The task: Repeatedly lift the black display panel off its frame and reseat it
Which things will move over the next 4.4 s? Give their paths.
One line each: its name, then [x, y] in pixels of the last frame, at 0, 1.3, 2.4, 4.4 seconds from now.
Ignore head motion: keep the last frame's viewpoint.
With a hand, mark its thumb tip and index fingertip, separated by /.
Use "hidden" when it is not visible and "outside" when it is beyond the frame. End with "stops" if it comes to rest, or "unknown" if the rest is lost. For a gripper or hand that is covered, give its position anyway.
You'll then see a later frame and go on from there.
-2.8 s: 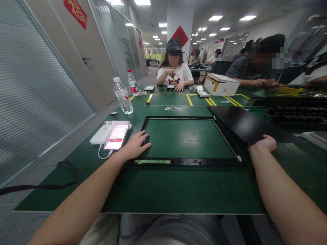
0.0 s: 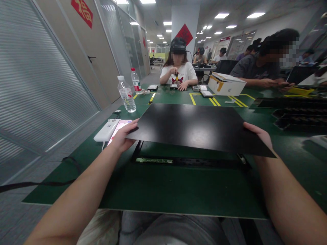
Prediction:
black display panel: [194, 125] [182, 125] [182, 129] [184, 133]
left hand: [139, 125]/[144, 120] [142, 131]/[144, 121] [143, 135]/[144, 126] [148, 136]/[147, 129]
right hand: [242, 126]/[239, 123] [233, 133]/[233, 126] [230, 133]/[231, 128] [229, 134]/[229, 132]

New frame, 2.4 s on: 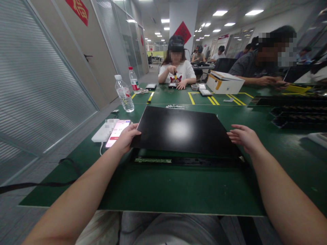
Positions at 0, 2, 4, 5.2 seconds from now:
right hand: [228, 132]/[230, 127] [228, 133]/[228, 130] [227, 135]/[227, 134] [228, 136]/[227, 134]

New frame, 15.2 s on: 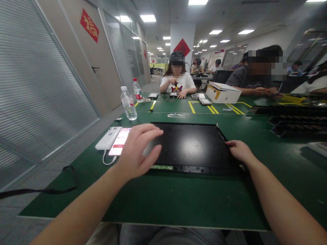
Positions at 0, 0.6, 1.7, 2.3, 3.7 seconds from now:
right hand: [231, 151]/[223, 145] [231, 150]/[224, 145] [231, 149]/[225, 145] [231, 149]/[225, 145] [228, 143]/[227, 141]

